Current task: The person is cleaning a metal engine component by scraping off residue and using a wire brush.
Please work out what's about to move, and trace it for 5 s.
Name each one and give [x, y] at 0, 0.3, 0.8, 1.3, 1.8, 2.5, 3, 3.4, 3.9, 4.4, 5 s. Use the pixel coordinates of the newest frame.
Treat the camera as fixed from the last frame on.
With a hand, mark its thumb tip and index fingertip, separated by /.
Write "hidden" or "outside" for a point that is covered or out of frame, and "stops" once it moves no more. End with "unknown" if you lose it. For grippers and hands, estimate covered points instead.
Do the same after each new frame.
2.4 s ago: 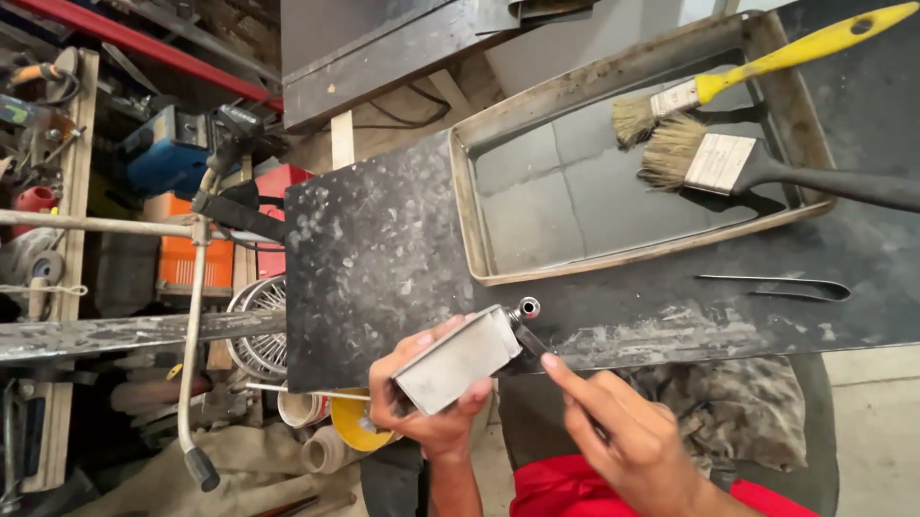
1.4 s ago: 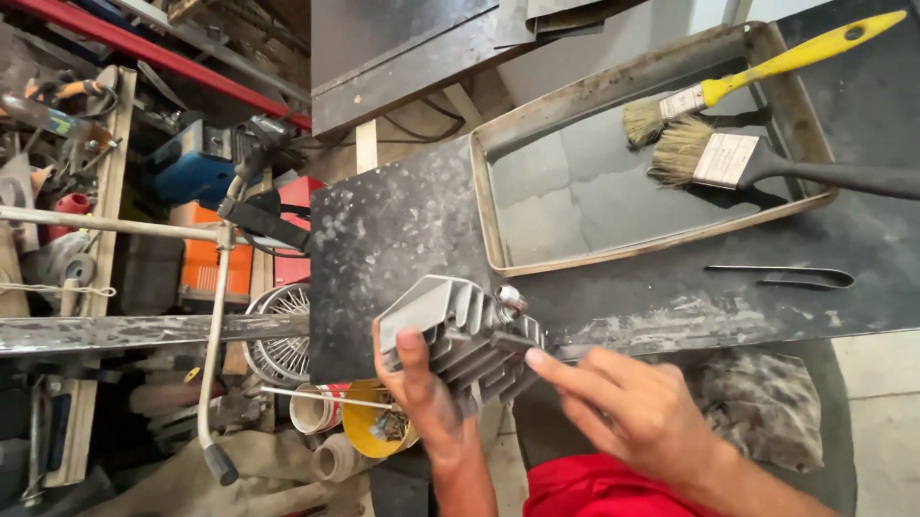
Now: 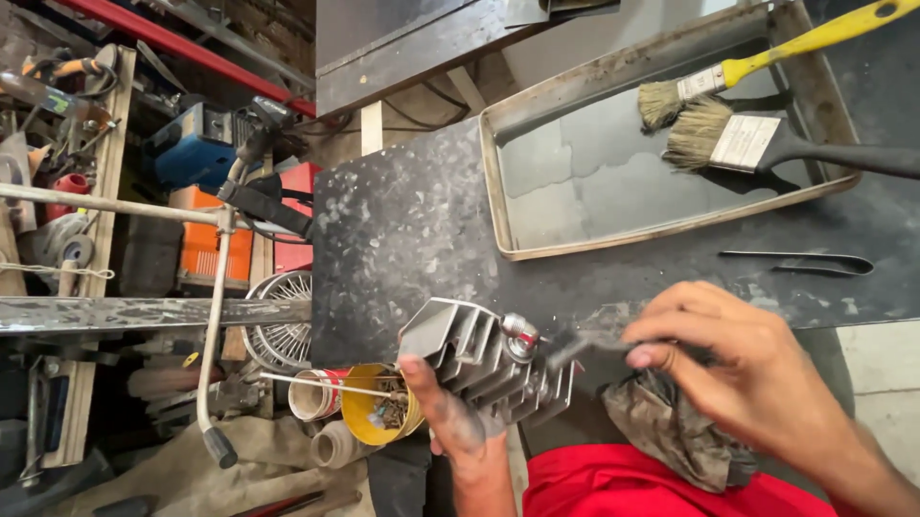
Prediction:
finned aluminum cylinder head: [486, 362] [494, 395] [497, 358] [500, 346] [499, 358] [519, 412] [509, 422] [519, 412] [511, 412] [498, 414] [501, 410]
small black wire brush: [597, 343] [611, 316] [616, 322] [617, 327] [600, 330] [624, 375] [621, 389] [619, 394] [617, 397] [622, 461] [614, 463]
left hand: [407, 359]/[453, 303] [400, 368]/[449, 337] [406, 321]/[456, 288] [409, 334]/[489, 296] [465, 391]/[423, 379] [460, 304]/[528, 345] [496, 300]/[542, 368] [514, 295]/[551, 361] [513, 299]/[544, 371] [472, 312]/[515, 367] [483, 302]/[523, 362]
right hand: [635, 349]/[624, 349] [650, 322]/[639, 311] [657, 339]/[651, 335] [653, 339]/[647, 336] [623, 339]/[614, 336] [672, 373]/[647, 365] [680, 385]/[644, 374] [673, 407]/[644, 389] [671, 411]/[642, 388] [682, 486]/[641, 450] [673, 490]/[630, 456]

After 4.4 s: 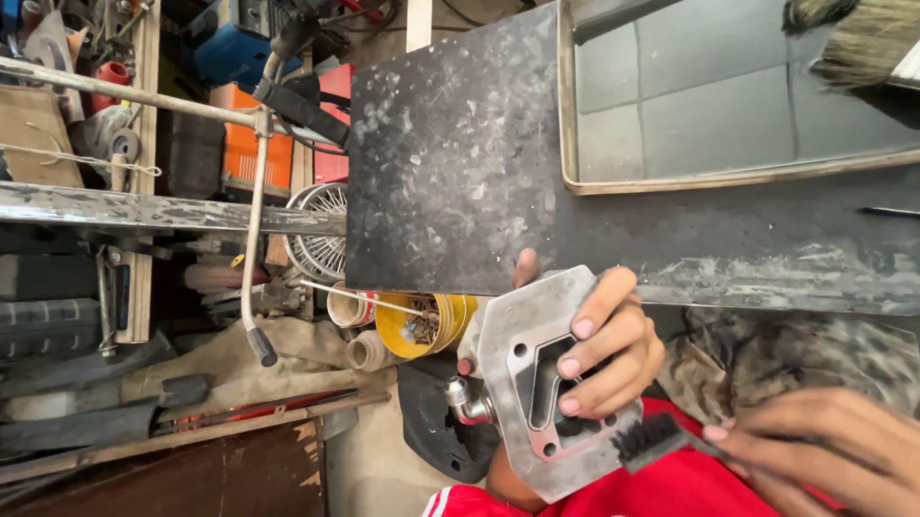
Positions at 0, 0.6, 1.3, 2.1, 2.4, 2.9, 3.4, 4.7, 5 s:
finned aluminum cylinder head: [552, 382] [556, 378] [557, 378] [571, 378] [578, 381] [569, 363] [572, 371] [565, 358] [572, 358]
small black wire brush: [681, 439] [672, 440] [662, 452] [646, 443] [639, 438] [654, 430] [627, 377] [653, 442] [674, 434]
left hand: [531, 257]/[580, 331] [547, 246]/[592, 327] [551, 255]/[600, 333] [566, 257]/[617, 336] [576, 261]/[627, 336] [565, 245]/[606, 319] [573, 266]/[644, 325] [573, 248]/[616, 318] [578, 246]/[621, 315]
right hand: [754, 479]/[709, 433] [740, 481]/[693, 436] [745, 490]/[687, 449] [721, 484]/[682, 454] [705, 478]/[673, 440] [744, 471]/[690, 426] [727, 452]/[672, 385] [745, 498]/[686, 449] [757, 486]/[712, 443]

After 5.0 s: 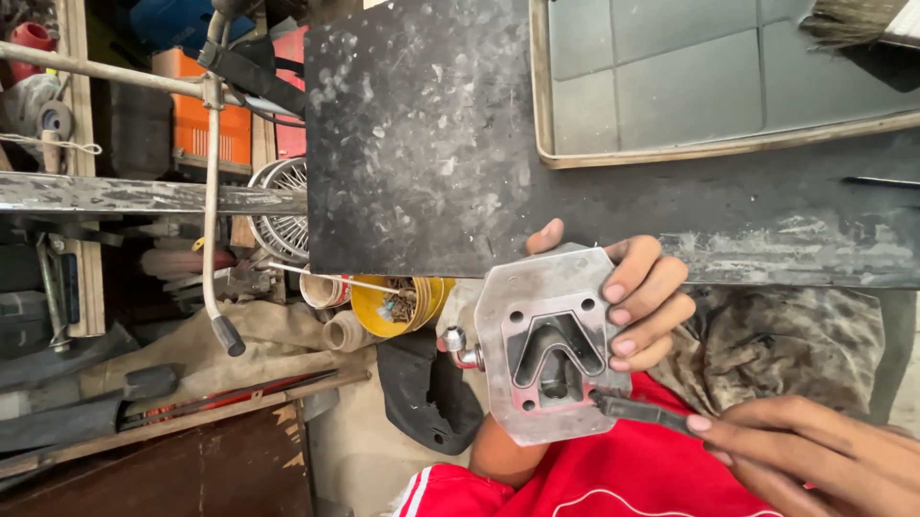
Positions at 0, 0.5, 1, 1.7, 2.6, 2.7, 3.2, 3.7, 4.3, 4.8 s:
finned aluminum cylinder head: [551, 348] [560, 346] [553, 338] [554, 339] [563, 355] [561, 353] [520, 332] [489, 261] [483, 245] [481, 256]
small black wire brush: [654, 414] [658, 408] [655, 404] [653, 402] [666, 401] [668, 404] [688, 387] [643, 343] [571, 323] [572, 346]
left hand: [556, 225]/[603, 300] [560, 225]/[614, 293] [559, 217]/[607, 287] [558, 218]/[608, 287] [536, 225]/[600, 279] [523, 224]/[589, 269] [426, 296]/[479, 260] [436, 220]/[481, 197] [451, 195]/[468, 227] [549, 209]/[461, 259]
right hand: [736, 462]/[693, 423] [738, 458]/[696, 416] [733, 449]/[698, 412] [728, 444]/[691, 406] [742, 447]/[704, 408] [739, 449]/[703, 413] [738, 409]/[736, 377] [662, 360]/[649, 339] [591, 344]/[589, 326] [583, 355]/[575, 362]

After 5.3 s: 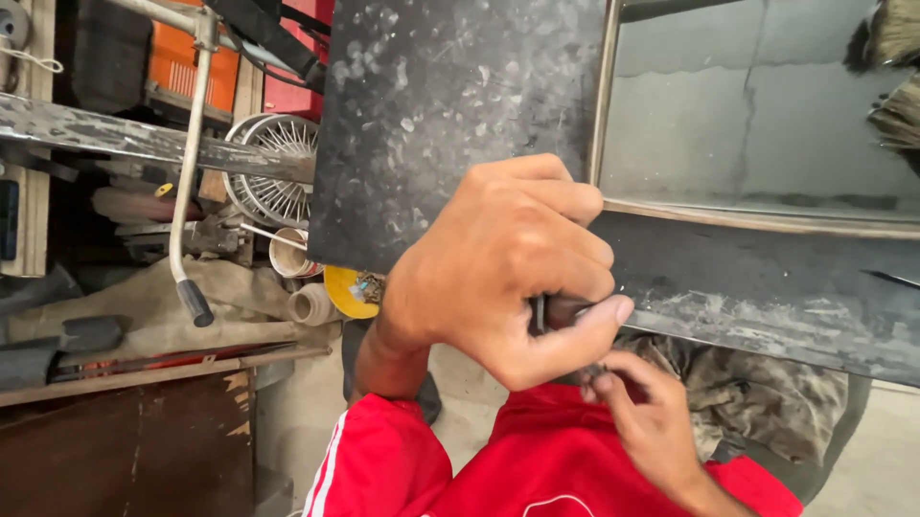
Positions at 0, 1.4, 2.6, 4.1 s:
finned aluminum cylinder head: [553, 313] [569, 328] [579, 302] [526, 335]
small black wire brush: [589, 375] [577, 337] [581, 343] [635, 333]
left hand: [625, 293]/[528, 309] [648, 258]/[549, 301] [646, 189]/[559, 278] [597, 321]/[536, 296]
right hand: [594, 369]/[584, 387] [549, 349]/[539, 363] [574, 356]/[564, 359] [658, 340]/[652, 328]

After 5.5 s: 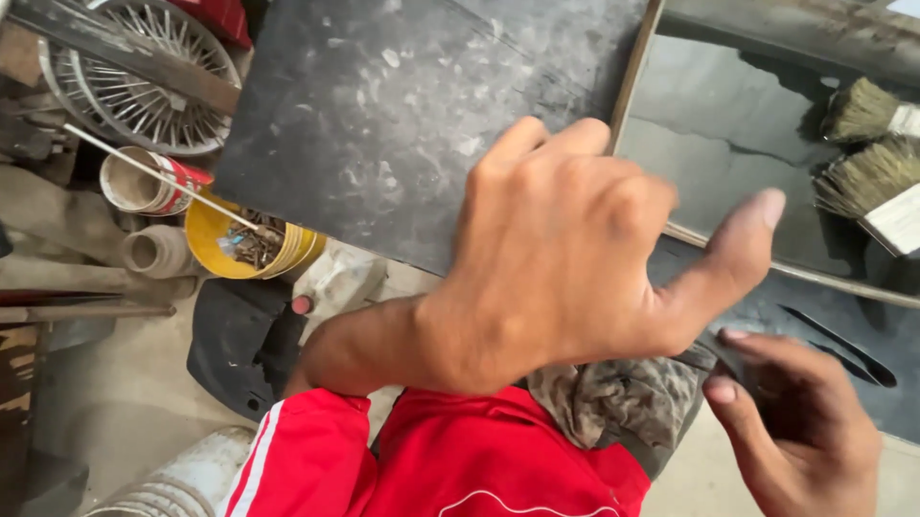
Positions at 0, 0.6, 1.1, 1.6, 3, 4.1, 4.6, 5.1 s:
finned aluminum cylinder head: hidden hidden hidden hidden hidden [651, 272] [669, 287] [691, 285]
small black wire brush: [726, 362] [721, 359] [705, 334] [727, 376] [529, 454] [530, 416] [510, 396] [568, 386]
left hand: [762, 219]/[618, 271] [762, 191]/[628, 258] [774, 169]/[643, 206] [770, 178]/[645, 217] [750, 197]/[636, 253] [713, 139]/[633, 219] [736, 163]/[645, 243] [746, 173]/[655, 258]
right hand: [717, 386]/[737, 346] [732, 374]/[735, 349] [762, 361]/[720, 335] [734, 405]/[734, 375] [587, 387]/[543, 384] [578, 343]/[540, 359] [549, 361]/[535, 372] [563, 387]/[543, 390]

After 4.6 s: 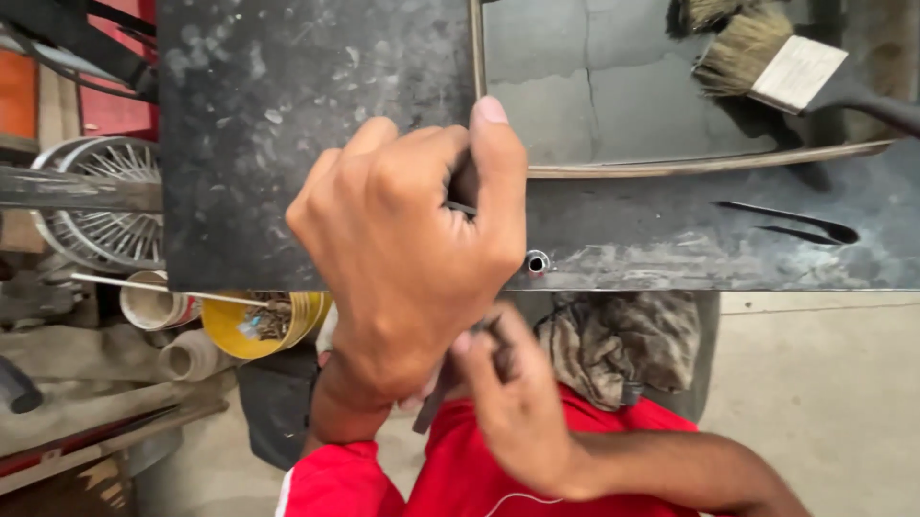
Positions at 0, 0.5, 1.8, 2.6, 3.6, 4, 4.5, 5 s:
finned aluminum cylinder head: [492, 241] [503, 233] [514, 231] [518, 227] [520, 214] stops
small black wire brush: [438, 388] [495, 360] [527, 328] [505, 343] [545, 300] [543, 283] [548, 278] [533, 261]
left hand: [486, 111]/[462, 209] [496, 116]/[465, 220] [512, 100]/[473, 211] [514, 97]/[481, 206] [530, 72]/[486, 188] [528, 80]/[485, 193] [530, 64]/[489, 180] [537, 50]/[491, 168]
right hand: [463, 343]/[461, 357] [486, 362]/[476, 371] [534, 351]/[511, 371] [529, 355]/[509, 392] [551, 330]/[546, 312] [551, 307]/[551, 274] [560, 313]/[562, 275] [546, 292]/[543, 266]

